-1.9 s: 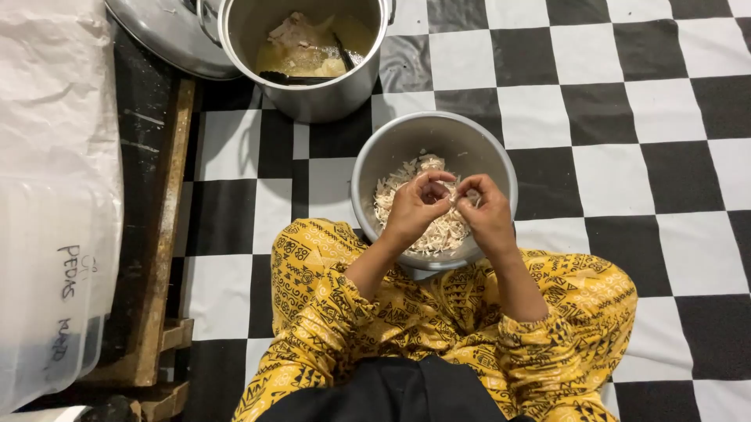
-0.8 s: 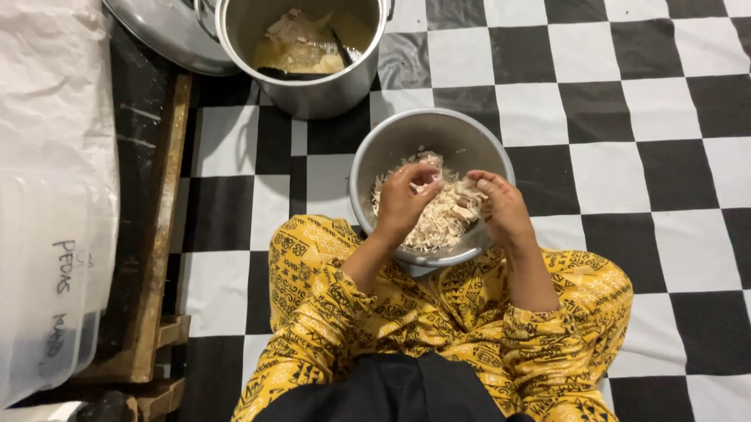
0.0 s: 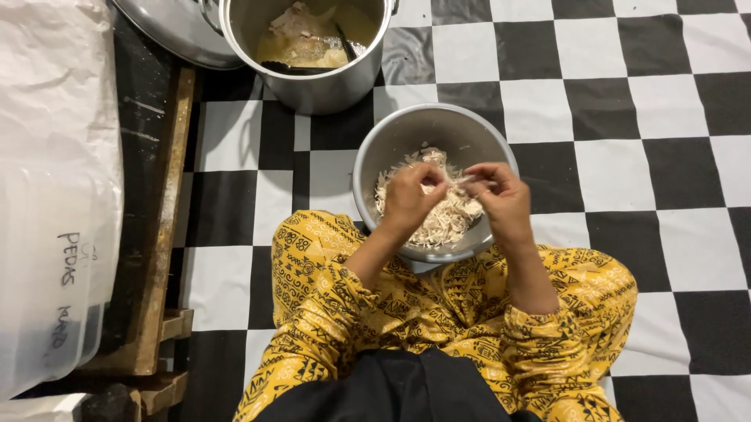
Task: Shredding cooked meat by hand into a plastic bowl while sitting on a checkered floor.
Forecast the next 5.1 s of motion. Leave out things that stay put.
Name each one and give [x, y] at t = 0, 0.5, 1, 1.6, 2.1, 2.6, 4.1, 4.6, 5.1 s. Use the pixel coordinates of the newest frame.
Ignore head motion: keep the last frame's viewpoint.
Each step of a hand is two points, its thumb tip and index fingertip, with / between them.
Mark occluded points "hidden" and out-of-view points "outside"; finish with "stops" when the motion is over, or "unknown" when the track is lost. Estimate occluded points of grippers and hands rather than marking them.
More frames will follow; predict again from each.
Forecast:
chunk of cooked chicken: [472, 210] [472, 210] [470, 183] [455, 180] [466, 182] [444, 178] [430, 171] stops
left hand: [447, 187]/[443, 181] [417, 190]/[409, 188] [432, 193]/[429, 189] [444, 187]/[449, 173] [444, 184]/[451, 161] [446, 188]/[444, 155] [451, 187]/[439, 151] stops
right hand: [461, 187]/[466, 169] [452, 195]/[449, 182] [461, 183]/[466, 168] [453, 189]/[461, 164] [476, 186]/[483, 165] [453, 198]/[459, 181] [479, 186]/[473, 176] [465, 191]/[465, 186] [466, 192]/[467, 185]

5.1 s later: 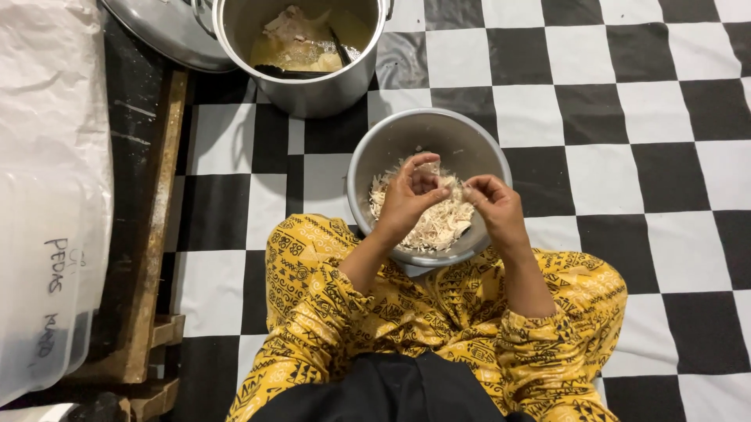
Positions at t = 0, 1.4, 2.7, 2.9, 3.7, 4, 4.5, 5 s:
chunk of cooked chicken: [427, 173] [425, 175] [436, 185] [427, 175] [449, 193] [447, 193] hidden hidden
pale chunk of cooked chicken: [461, 224] [461, 224] [461, 224] [461, 224] [461, 224] [461, 224] [461, 224] [454, 209]
left hand: [450, 194]/[437, 155] [444, 189]/[434, 156] [449, 197]/[441, 162] [446, 195]/[436, 155] [447, 198]/[437, 161] [443, 196]/[432, 160] [413, 178]/[412, 156] [434, 218]/[433, 213]
right hand: [462, 195]/[463, 188] [475, 195]/[469, 187] [451, 202]/[456, 191] [471, 194]/[466, 181] [450, 198]/[461, 178] [447, 197]/[460, 169] [464, 191]/[476, 165] [484, 185]/[485, 171]

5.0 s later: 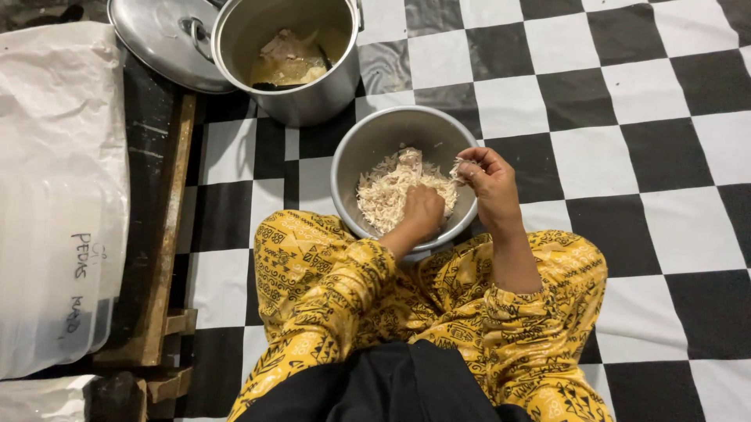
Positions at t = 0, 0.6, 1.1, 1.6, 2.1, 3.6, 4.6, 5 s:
pale chunk of cooked chicken: [431, 192] [420, 173] [396, 174] [399, 178] [395, 182] [407, 184] [414, 180] [404, 176]
left hand: [436, 211]/[434, 206] [421, 186]/[417, 178] [402, 168]/[403, 162] [409, 185]/[401, 153] [411, 187]/[397, 151] [408, 184]/[387, 148] [412, 186]/[411, 165] [403, 183]/[402, 165]
right hand: [459, 166]/[461, 154] [420, 180]/[426, 153] [446, 170]/[445, 154] [430, 184]/[427, 170] [444, 179]/[432, 168] [424, 190]/[423, 182] [426, 180]/[432, 167] [435, 180]/[438, 167]

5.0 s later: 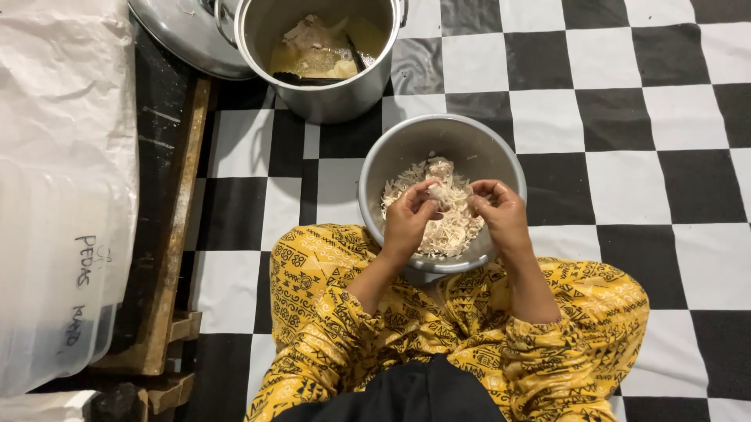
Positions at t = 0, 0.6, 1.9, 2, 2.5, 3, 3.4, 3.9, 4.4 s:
pale chunk of cooked chicken: [437, 195] [433, 202] [435, 203] [436, 204] [431, 199] [441, 197] [484, 191] [480, 199] [481, 198]
left hand: [434, 202]/[434, 183] [449, 211]/[438, 187] [450, 209]/[431, 170] [450, 211]/[432, 173] [445, 207]/[426, 170] [439, 203]/[437, 178] [448, 206]/[437, 174] [452, 208]/[441, 175] [453, 209]/[436, 171]
right hand: [468, 201]/[472, 187] [455, 209]/[462, 189] [449, 218]/[451, 205] [458, 216]/[456, 202] [470, 209]/[467, 192] [464, 211]/[468, 210] [478, 198]/[481, 177] [470, 206]/[471, 189] [474, 209]/[467, 195]

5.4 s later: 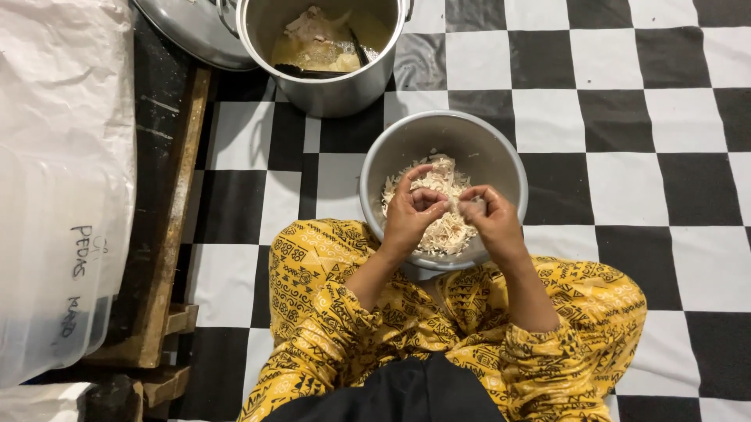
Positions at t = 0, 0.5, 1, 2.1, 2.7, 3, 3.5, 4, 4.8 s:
pale chunk of cooked chicken: [472, 207] [461, 204] stops
left hand: [448, 205]/[428, 164] [449, 202]/[444, 192] [449, 204]/[448, 196] [454, 209]/[450, 201] [456, 212]/[452, 205] [456, 209]/[450, 203] [455, 210]/[451, 201] [455, 213]/[449, 206] [451, 209]/[448, 199]
right hand: [461, 210]/[461, 199] [477, 192]/[469, 183] [466, 202]/[469, 186] [456, 211]/[462, 201] [466, 206]/[465, 192] [456, 214]/[460, 201] [454, 213]/[459, 203] [458, 215]/[459, 204] [464, 209]/[462, 202]

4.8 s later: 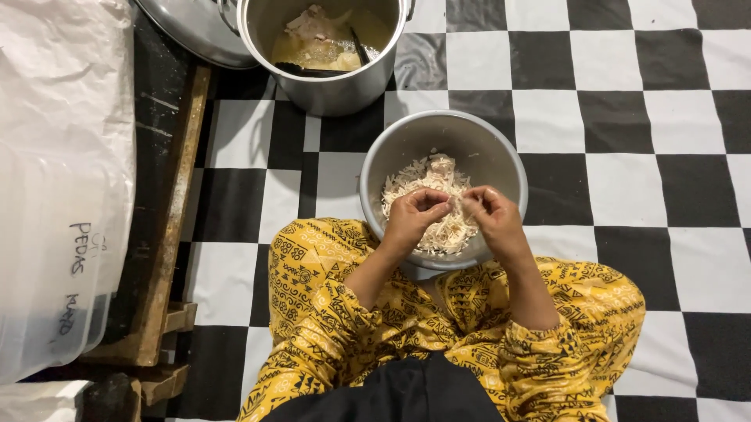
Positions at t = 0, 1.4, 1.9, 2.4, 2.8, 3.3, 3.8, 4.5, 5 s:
white piece of cooked chicken: hidden hidden hidden hidden [445, 213] [448, 199] [454, 197] stops
left hand: [452, 208]/[448, 199] [447, 206]/[439, 178] [456, 207]/[453, 201] [462, 230]/[446, 228] [447, 218]/[447, 214] [442, 209]/[441, 200] [451, 208]/[448, 199] stops
right hand: [465, 208]/[463, 202] [451, 212]/[455, 200] [463, 209]/[461, 198] [500, 190]/[497, 183] [479, 212]/[479, 194] [455, 216]/[458, 198] [469, 207]/[467, 198] [452, 211]/[464, 198] [455, 211]/[463, 202]

